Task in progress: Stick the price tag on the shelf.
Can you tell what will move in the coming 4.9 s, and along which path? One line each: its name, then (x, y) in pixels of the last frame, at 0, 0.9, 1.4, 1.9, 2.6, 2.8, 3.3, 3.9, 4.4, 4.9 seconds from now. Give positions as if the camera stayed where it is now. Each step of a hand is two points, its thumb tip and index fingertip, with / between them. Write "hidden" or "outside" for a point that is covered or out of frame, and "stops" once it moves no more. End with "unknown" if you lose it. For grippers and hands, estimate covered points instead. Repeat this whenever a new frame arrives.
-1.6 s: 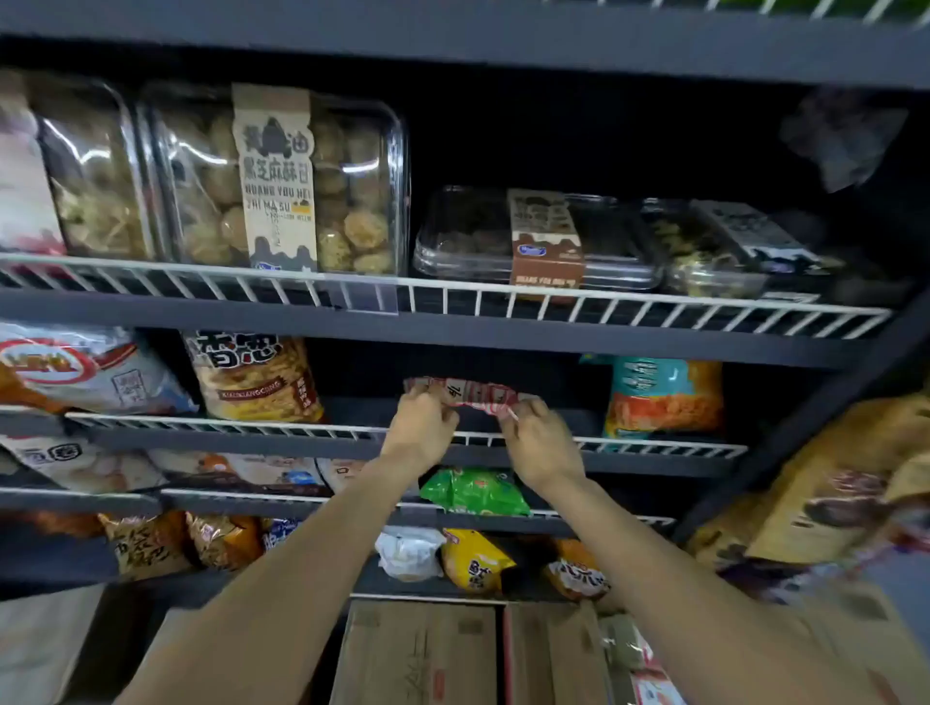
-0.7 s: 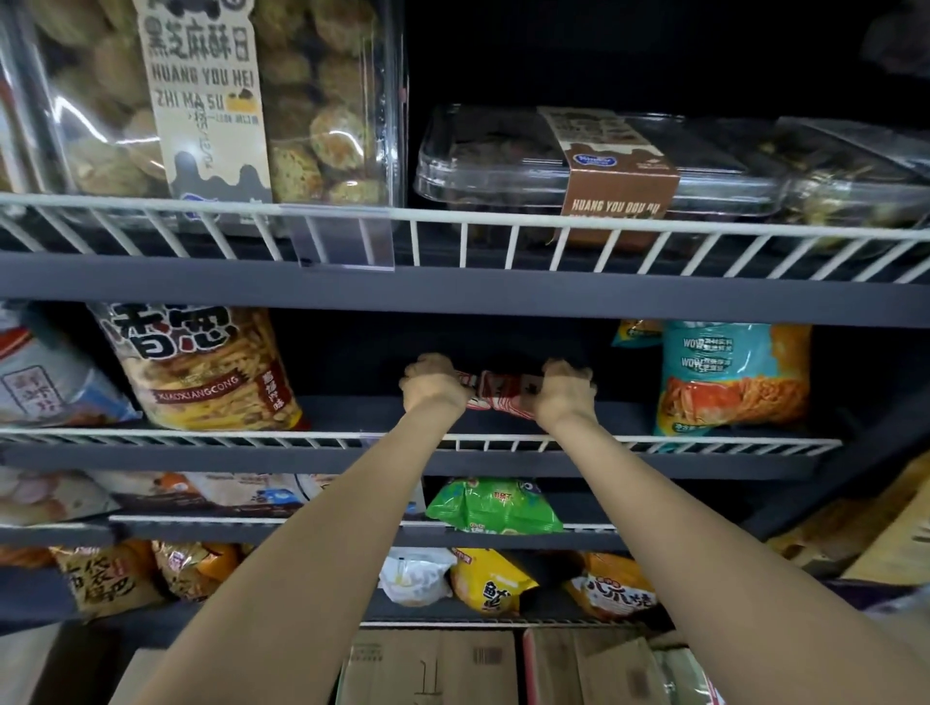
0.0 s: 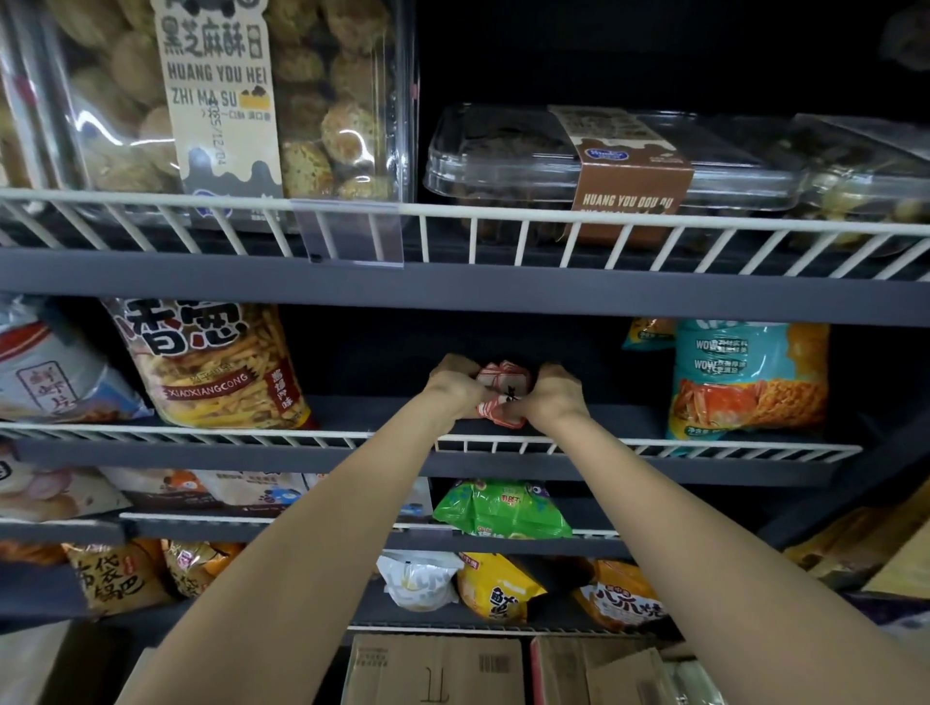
stack of red-bordered price tags: (501, 394) (432, 384) hidden hidden hidden hidden hidden hidden hidden hidden
left hand: (497, 399)/(490, 389) (429, 386)/(424, 387) unknown
right hand: (491, 403)/(540, 374) (423, 426)/(452, 386) unknown

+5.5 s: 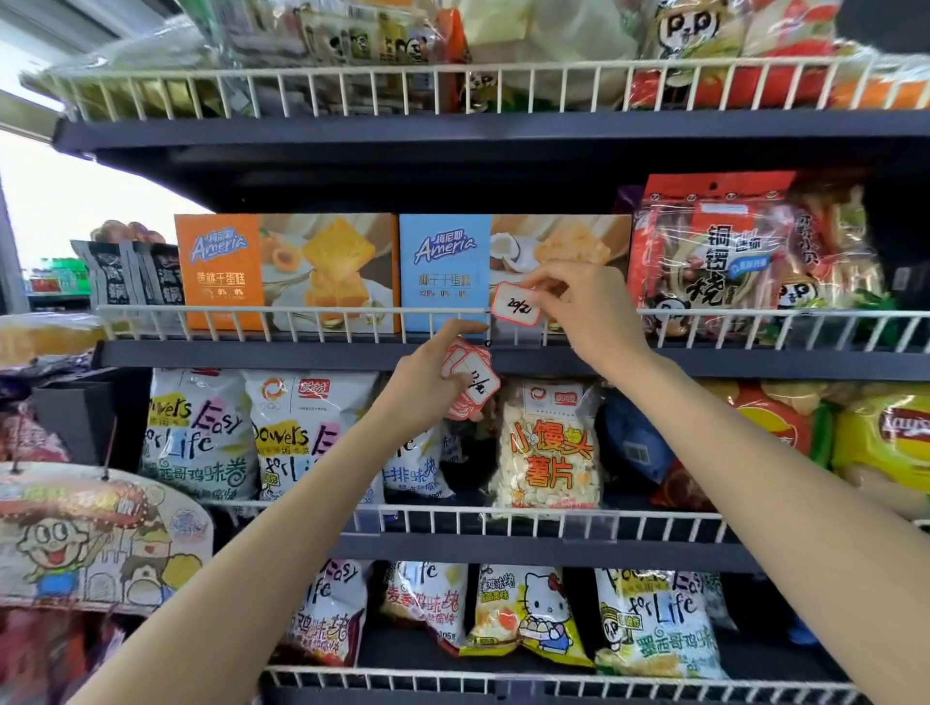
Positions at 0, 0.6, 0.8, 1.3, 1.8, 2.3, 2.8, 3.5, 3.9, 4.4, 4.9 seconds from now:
stack of red-bordered price tags: (471, 381) (470, 381) (469, 379) (470, 379) (470, 379) (472, 374) (461, 348) (638, 346) (901, 357) (828, 365) (826, 365)
price tag marked 20: (516, 304) (520, 320) (519, 327) (513, 329) stops
price tag marked 12: hidden hidden hidden hidden hidden hidden hidden (652, 341) outside (923, 318) (883, 311)
left hand: (460, 370)/(484, 326) (460, 372)/(482, 326) (463, 373)/(483, 325) (464, 371)/(485, 324) (464, 371)/(483, 320) (466, 362)/(480, 308) (459, 341)/(458, 318) (653, 336)/(628, 304) (928, 339)/(918, 323) (853, 355)/(802, 329) (859, 355)/(799, 327)
right hand: (528, 289)/(521, 278) (525, 296)/(515, 299) (528, 305)/(516, 310) (524, 305)/(515, 310) (526, 320)/(521, 314) (536, 337)/(518, 311) (531, 350)/(520, 315) (660, 341)/(687, 347) outside/(923, 327) outside/(927, 314) (915, 306)/(890, 298)

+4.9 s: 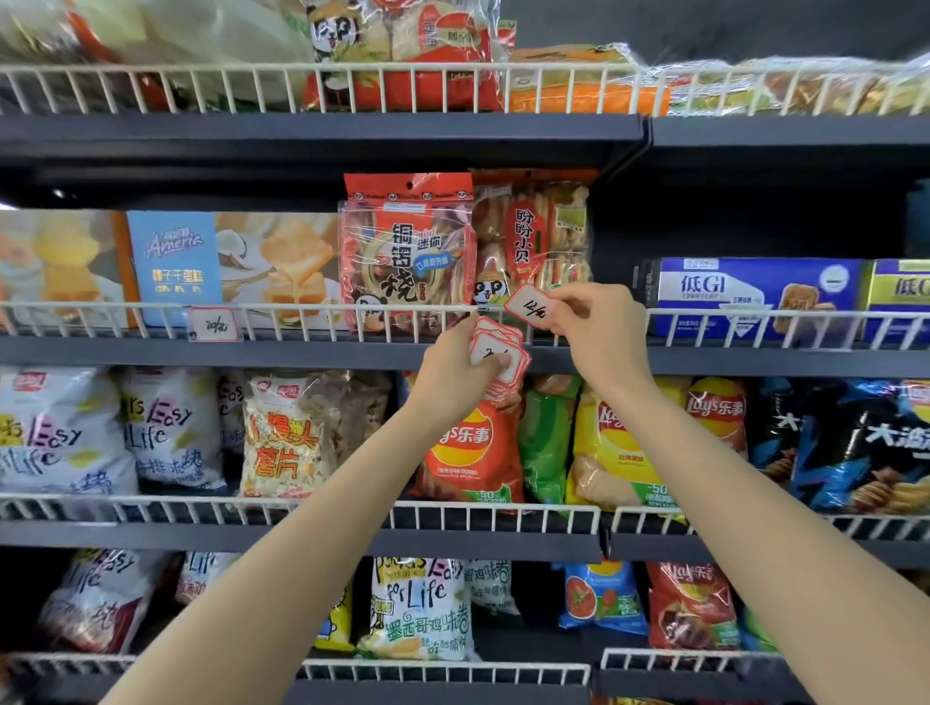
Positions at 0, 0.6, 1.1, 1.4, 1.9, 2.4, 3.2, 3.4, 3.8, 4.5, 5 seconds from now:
stack of red-bordered price tags: (497, 359) (475, 356) (458, 368) (456, 371) (457, 371) (458, 367) (463, 366) (466, 366) (472, 342) (725, 356) (899, 354)
price tag marked 12: (532, 307) (520, 297) (505, 316) (507, 327) stops
price tag marked 20: hidden hidden hidden hidden hidden hidden hidden hidden hidden (732, 344) (922, 348)
left hand: (511, 349)/(486, 322) (487, 354)/(479, 327) (470, 370)/(479, 327) (467, 370)/(478, 326) (470, 370)/(479, 326) (469, 367)/(478, 321) (476, 364)/(479, 309) (479, 363)/(478, 307) (484, 329)/(477, 315) (755, 344)/(734, 327) outside/(911, 330)
right hand: (554, 302)/(541, 295) (539, 285)/(529, 275) (516, 296)/(505, 288) (517, 312)/(505, 300) (527, 320)/(509, 306) (525, 318)/(502, 300) (514, 316)/(497, 296) (512, 319)/(498, 295) (516, 319)/(507, 302) (762, 336)/(755, 349) (929, 335)/(916, 339)

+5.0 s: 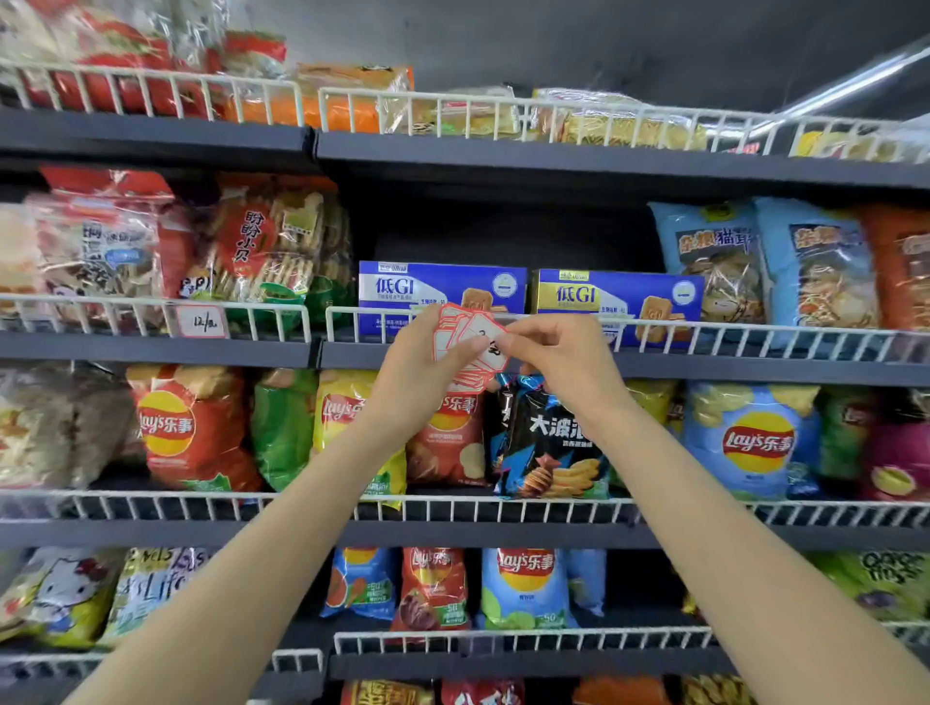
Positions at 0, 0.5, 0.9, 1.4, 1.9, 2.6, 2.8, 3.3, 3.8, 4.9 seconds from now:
stack of red-bordered price tags: (468, 347) (479, 359) (481, 361) (446, 368) (446, 367) (446, 368) (445, 367) (453, 341) (512, 357) (878, 366)
price tag marked 20: (485, 343) (531, 314) (520, 311) (491, 324) (490, 331) (489, 334) (489, 333) (494, 332) hidden (510, 331)
price tag marked 15: hidden hidden hidden hidden hidden hidden hidden hidden (521, 347) outside
left hand: (489, 330)/(476, 327) (493, 345)/(470, 323) (495, 352)/(475, 329) (461, 363)/(465, 325) (459, 362)/(465, 322) (460, 359)/(466, 315) (461, 362)/(464, 311) (466, 325)/(439, 300) (526, 337)/(514, 320) (908, 351)/(859, 335)
right hand: (495, 332)/(491, 336) (552, 304)/(539, 299) (536, 301)/(526, 301) (499, 305)/(494, 300) (501, 317)/(499, 303) (501, 317)/(497, 301) (501, 317)/(495, 301) (495, 327)/(494, 298) (532, 342)/(537, 343) outside

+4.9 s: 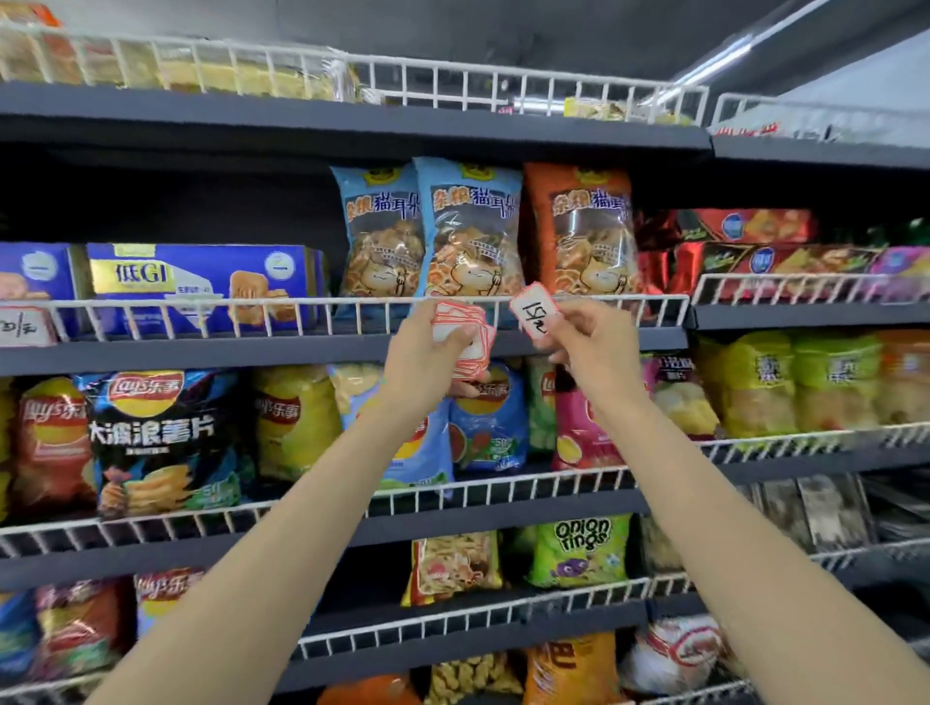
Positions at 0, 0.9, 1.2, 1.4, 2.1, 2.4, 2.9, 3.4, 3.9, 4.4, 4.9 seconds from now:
stack of red-bordered price tags: (464, 339) (537, 348) (531, 354) (529, 354) (527, 354) (525, 353) (526, 352) (527, 347) (540, 319) (635, 330) (868, 334)
price tag marked 15: (538, 315) (563, 288) (541, 300) (540, 306) (538, 318) (535, 319) (535, 319) (537, 319) (555, 315) (542, 317) (542, 317)
price tag marked 12: hidden hidden hidden hidden hidden hidden hidden hidden hidden (638, 322) (880, 316)
left hand: (474, 320)/(457, 305) (550, 333)/(529, 306) (541, 344)/(539, 312) (541, 344)/(537, 312) (541, 345)/(535, 310) (541, 346)/(534, 310) (540, 343)/(531, 307) (543, 335)/(539, 307) (548, 302)/(534, 285) (647, 309)/(619, 299) (903, 306)/(823, 299)
right hand: (555, 318)/(539, 310) (593, 281)/(578, 290) (565, 282)/(554, 287) (565, 284)/(556, 278) (568, 300)/(557, 292) (569, 305)/(560, 299) (572, 307)/(555, 292) (572, 308)/(555, 292) (583, 290)/(559, 287) (652, 311)/(654, 317) (885, 318)/(907, 320)

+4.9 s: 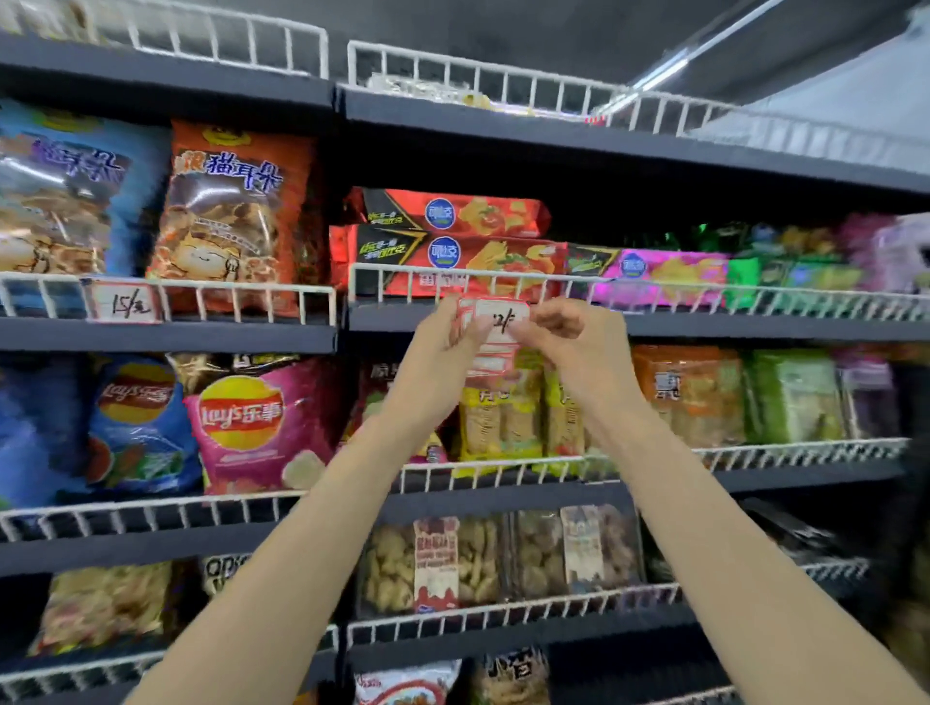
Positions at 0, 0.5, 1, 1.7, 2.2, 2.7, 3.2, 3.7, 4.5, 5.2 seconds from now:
stack of red-bordered price tags: (490, 342) (594, 319) (635, 318) (616, 336) (614, 336) (612, 333) (615, 329) (613, 328) (633, 378) (593, 476)
price tag marked 12: (503, 320) (645, 309) (682, 289) (634, 283) (625, 299) stops
price tag marked 15: hidden hidden hidden hidden hidden hidden hidden hidden (641, 368) (633, 446)
left hand: (505, 307)/(475, 298) (590, 303)/(581, 289) (642, 303)/(629, 290) (616, 326)/(621, 294) (615, 324)/(622, 290) (615, 321)/(619, 291) (618, 316)/(625, 288) (618, 315)/(622, 285) (637, 364)/(636, 361) (602, 466)/(587, 463)
right hand: (504, 322)/(517, 325) (663, 308)/(654, 285) (709, 275)/(687, 287) (661, 265)/(650, 265) (653, 275)/(645, 279) (649, 295)/(635, 271) (647, 294)/(634, 274) (645, 288)/(629, 271) (644, 368)/(653, 368) (640, 440)/(630, 436)

